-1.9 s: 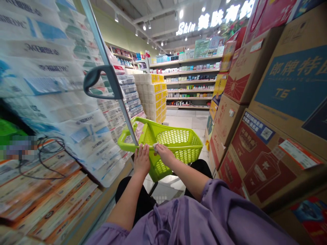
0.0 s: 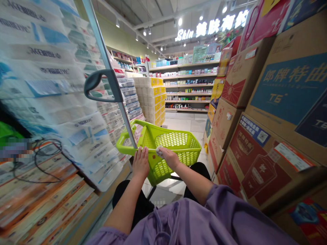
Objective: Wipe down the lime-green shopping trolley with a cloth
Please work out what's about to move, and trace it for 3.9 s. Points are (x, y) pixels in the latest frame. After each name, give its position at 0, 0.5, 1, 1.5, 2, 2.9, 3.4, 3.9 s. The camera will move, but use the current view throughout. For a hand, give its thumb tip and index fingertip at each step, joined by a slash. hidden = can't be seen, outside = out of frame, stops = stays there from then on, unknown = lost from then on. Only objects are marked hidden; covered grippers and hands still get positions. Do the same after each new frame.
small pale cloth: (160, 152) (175, 152) (172, 153) (156, 159) (155, 160) (166, 150) (157, 152) hidden
right hand: (163, 155)/(159, 150) (174, 156)/(171, 153) (172, 159)/(167, 156) (159, 166)/(155, 165) (156, 166)/(154, 167) (166, 153)/(163, 149) (160, 154)/(155, 148) unknown

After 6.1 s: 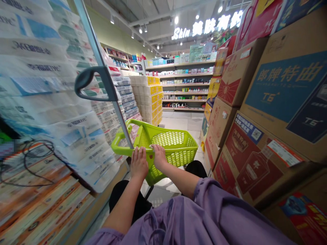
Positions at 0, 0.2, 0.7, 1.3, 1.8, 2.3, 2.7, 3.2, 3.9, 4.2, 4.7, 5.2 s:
small pale cloth: (153, 147) (144, 145) (144, 147) (145, 149) (147, 149) (149, 149) (147, 152) (145, 152) (141, 151) (147, 152) (149, 153) (148, 159)
left hand: (144, 160)/(144, 148) (143, 160)/(144, 148) (145, 158)/(146, 147) (146, 155)/(148, 147) (149, 155)/(150, 145) (147, 153)/(151, 146) (143, 154)/(148, 147) (125, 156)/(128, 145) (139, 162)/(145, 154) (144, 161)/(150, 153) (147, 162)/(152, 157) (144, 168)/(150, 162)
right hand: (155, 156)/(152, 146) (150, 158)/(145, 147) (146, 153)/(147, 140) (158, 159)/(153, 147) (164, 161)/(159, 147) (164, 164)/(160, 149) stops

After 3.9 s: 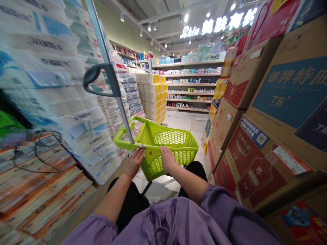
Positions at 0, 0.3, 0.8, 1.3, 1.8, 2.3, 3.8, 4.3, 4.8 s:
lime-green shopping trolley: (160, 144) (160, 144) (160, 145) (161, 144) (160, 145) (160, 145) (149, 144) (149, 146) (155, 147)
small pale cloth: (142, 148) (147, 150) (150, 150) (148, 156) (145, 159) (149, 144) hidden hidden hidden
left hand: (139, 159)/(146, 151) (144, 158)/(151, 150) (147, 160)/(152, 155) (144, 165)/(150, 160) (139, 163)/(145, 161) (147, 152)/(152, 145) (146, 155)/(151, 148) (147, 160)/(153, 152) (144, 157)/(149, 152)
right hand: (165, 162)/(161, 147) (165, 161)/(161, 147) (165, 161)/(161, 148) (166, 162)/(161, 148) (166, 163)/(161, 148) (165, 162)/(161, 148) (167, 164)/(163, 153) (162, 169)/(162, 166) (166, 182)/(159, 168)

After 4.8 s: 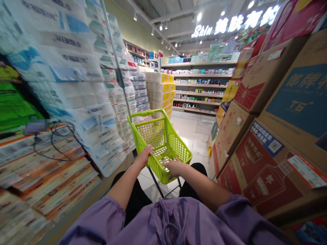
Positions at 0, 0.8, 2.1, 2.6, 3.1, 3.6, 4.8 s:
lime-green shopping trolley: (159, 144) (164, 142) (168, 141) (168, 140) (166, 140) (163, 139) (161, 139)
small pale cloth: hidden hidden (164, 154) hidden hidden hidden (154, 158)
left hand: (148, 154)/(154, 149) (150, 158)/(156, 153) (159, 165)/(166, 158) (161, 154)/(162, 154) (156, 161)/(155, 152) (154, 162)/(158, 153) (155, 161)/(154, 154)
right hand: (169, 180)/(162, 166) (166, 167)/(164, 155) (175, 162)/(170, 153) (170, 166)/(168, 153) (177, 167)/(170, 155) (168, 166)/(163, 155) (173, 158)/(167, 151)

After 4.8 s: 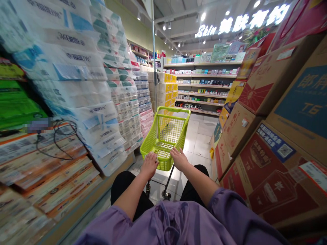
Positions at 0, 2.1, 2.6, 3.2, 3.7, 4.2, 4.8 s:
lime-green shopping trolley: (163, 140) (169, 126) (168, 125) (164, 127) (164, 140) (161, 146) (164, 145)
small pale cloth: (156, 159) hidden hidden (144, 150) (131, 146) (136, 161) (131, 168)
right hand: (175, 159)/(169, 152) (170, 143)/(175, 144) (171, 141)/(174, 141) (160, 143)/(166, 143) (159, 156)/(158, 150) (163, 156)/(167, 151) (161, 155)/(163, 151)

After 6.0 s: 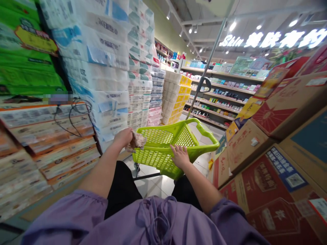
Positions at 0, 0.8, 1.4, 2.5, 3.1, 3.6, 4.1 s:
small pale cloth: (137, 141) (137, 147) (136, 151) (139, 150) (136, 149) (163, 149) (159, 143)
left hand: (130, 134)/(133, 135) (147, 156)/(149, 147) (132, 155)/(139, 146) (141, 153)/(141, 147) (147, 150)/(150, 144) (162, 151)/(165, 144) (157, 144)/(160, 142)
right hand: (172, 157)/(171, 145) (172, 158)/(170, 145) (171, 157)/(170, 147) (172, 157)/(170, 150) (180, 155)/(178, 146) (181, 154)/(180, 144) (187, 151)/(185, 142)

